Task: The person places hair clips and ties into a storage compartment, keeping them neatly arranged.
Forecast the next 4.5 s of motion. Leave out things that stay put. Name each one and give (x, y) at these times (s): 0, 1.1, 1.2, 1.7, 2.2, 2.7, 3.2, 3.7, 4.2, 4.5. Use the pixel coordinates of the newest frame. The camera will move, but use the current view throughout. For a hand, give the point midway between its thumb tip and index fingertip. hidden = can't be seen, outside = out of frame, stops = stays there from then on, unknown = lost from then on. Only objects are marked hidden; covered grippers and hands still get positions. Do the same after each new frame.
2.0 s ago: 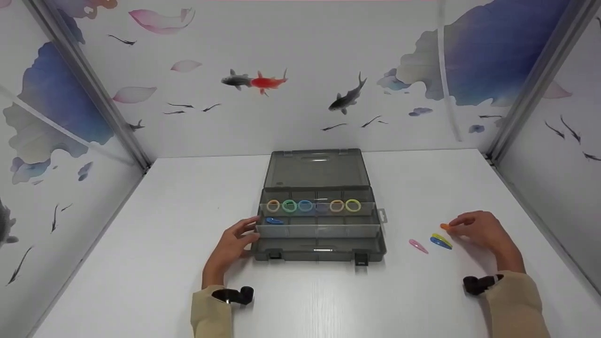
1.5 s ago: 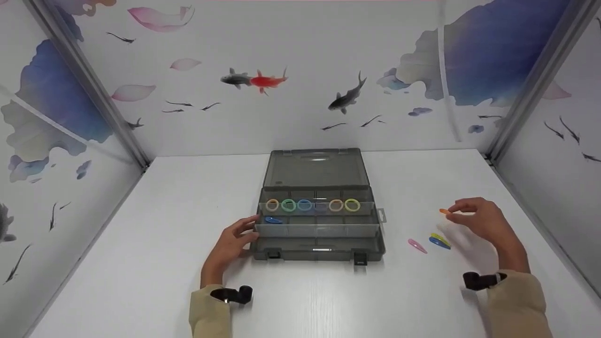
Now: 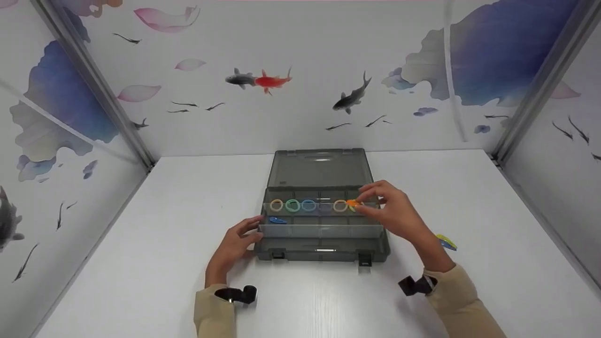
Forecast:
orange hair clip: (353, 203) (295, 207) (295, 208) (289, 214) (292, 221) stops
right hand: (360, 207) (301, 210) (301, 211) (295, 216) (297, 222) (298, 220) (316, 215) (350, 216) (388, 218) (412, 212)

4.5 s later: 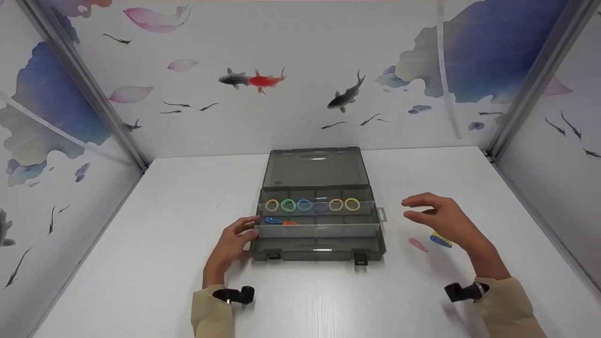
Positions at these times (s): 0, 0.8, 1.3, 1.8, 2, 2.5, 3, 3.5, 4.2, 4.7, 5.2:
blue hair clip: (439, 241) (439, 241) (436, 240) (435, 240) (435, 239) (432, 239) (432, 239) (432, 233) (414, 216) (393, 215) (354, 210)
right hand: (407, 210) (440, 236) (444, 244) (441, 244) (440, 244) (437, 242) (438, 241) (437, 236) (420, 221) (399, 220) (362, 213)

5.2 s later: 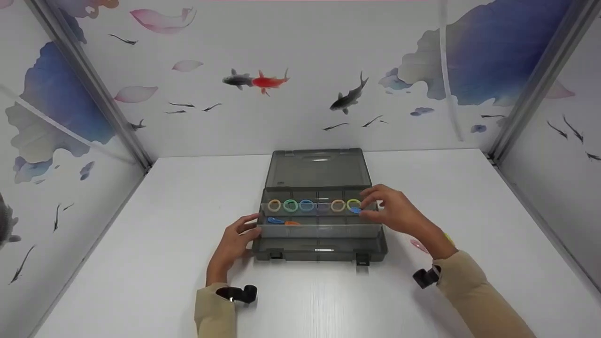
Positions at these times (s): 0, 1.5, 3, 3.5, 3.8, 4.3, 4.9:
blue hair clip: (356, 210) (309, 219) (312, 226) stops
right hand: (364, 214) (317, 220) (334, 215) (373, 221) (399, 220) (435, 211) (447, 230)

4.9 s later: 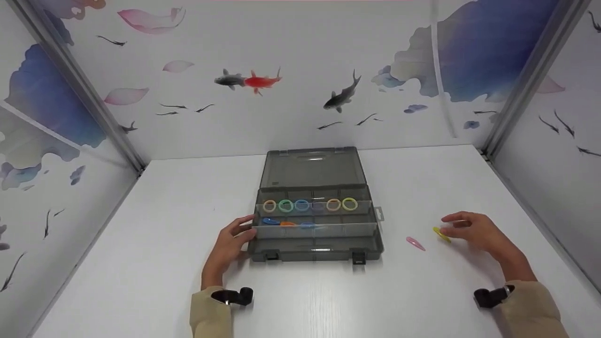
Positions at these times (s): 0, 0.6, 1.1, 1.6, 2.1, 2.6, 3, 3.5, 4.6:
yellow hair clip: (441, 234) (439, 231) (438, 230) (435, 233) (435, 234) (430, 229) (420, 215) (390, 210) (331, 205)
right hand: (443, 227) (444, 234) (442, 236) (442, 237) (442, 237) (437, 231) (426, 220) (396, 213) (339, 208)

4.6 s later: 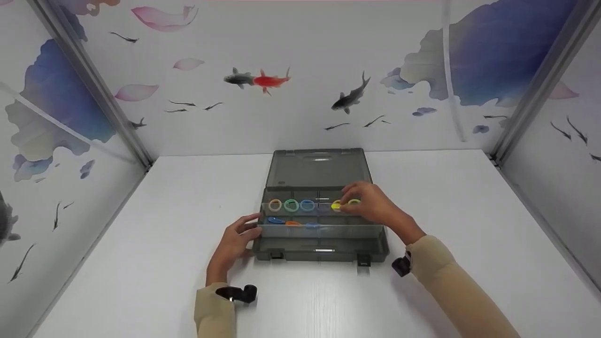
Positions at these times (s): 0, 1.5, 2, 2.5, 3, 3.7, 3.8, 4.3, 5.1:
yellow hair clip: (337, 206) (331, 226) stops
right hand: (345, 210) (337, 222) (351, 213) (381, 223) (407, 228) (421, 244) stops

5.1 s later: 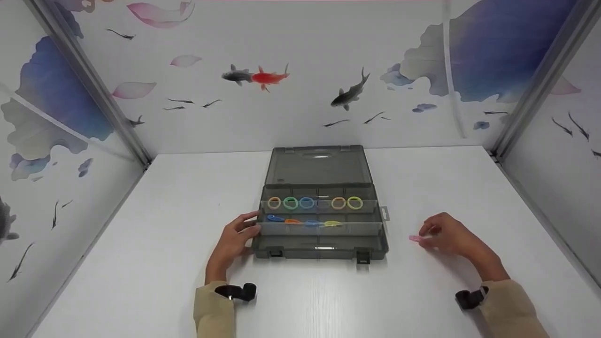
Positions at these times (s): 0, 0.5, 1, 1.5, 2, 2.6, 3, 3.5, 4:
pink hair clip: (415, 238) (414, 237) (415, 239) (407, 223) (384, 210) (359, 204) (350, 210) (348, 215) (350, 220)
right hand: (422, 242) (419, 241) (419, 241) (413, 227) (390, 211) (367, 206) (357, 213) (354, 220) (356, 222)

